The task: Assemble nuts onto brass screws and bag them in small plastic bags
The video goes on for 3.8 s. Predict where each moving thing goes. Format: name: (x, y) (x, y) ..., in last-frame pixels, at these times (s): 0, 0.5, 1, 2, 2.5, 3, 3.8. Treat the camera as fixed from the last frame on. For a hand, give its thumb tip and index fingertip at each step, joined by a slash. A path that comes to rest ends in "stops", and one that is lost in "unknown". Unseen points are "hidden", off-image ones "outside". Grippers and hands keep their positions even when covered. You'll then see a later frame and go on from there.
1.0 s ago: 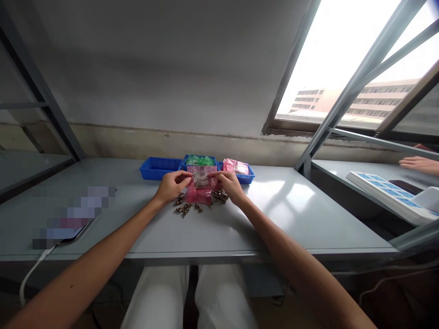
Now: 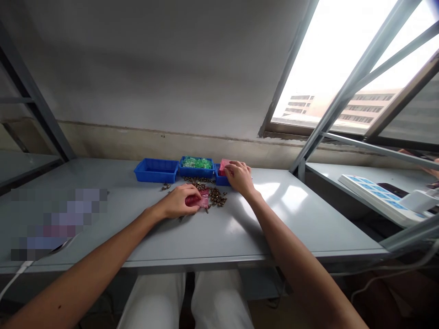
small pink plastic bag of screws: (199, 199) (199, 199) (200, 196) (195, 181) (193, 178) (200, 176) (197, 179)
left hand: (197, 207)/(203, 201) (197, 206)/(203, 201) (194, 201)/(200, 201) (191, 175)/(192, 175) (186, 170)/(182, 171) (192, 175)/(187, 175) (193, 179)/(187, 180)
right hand: (228, 168)/(225, 169) (225, 170)/(227, 178) (221, 169)/(223, 176) (220, 171)/(219, 175) (219, 169)/(215, 164) (207, 176)/(205, 175) (205, 178)/(203, 181)

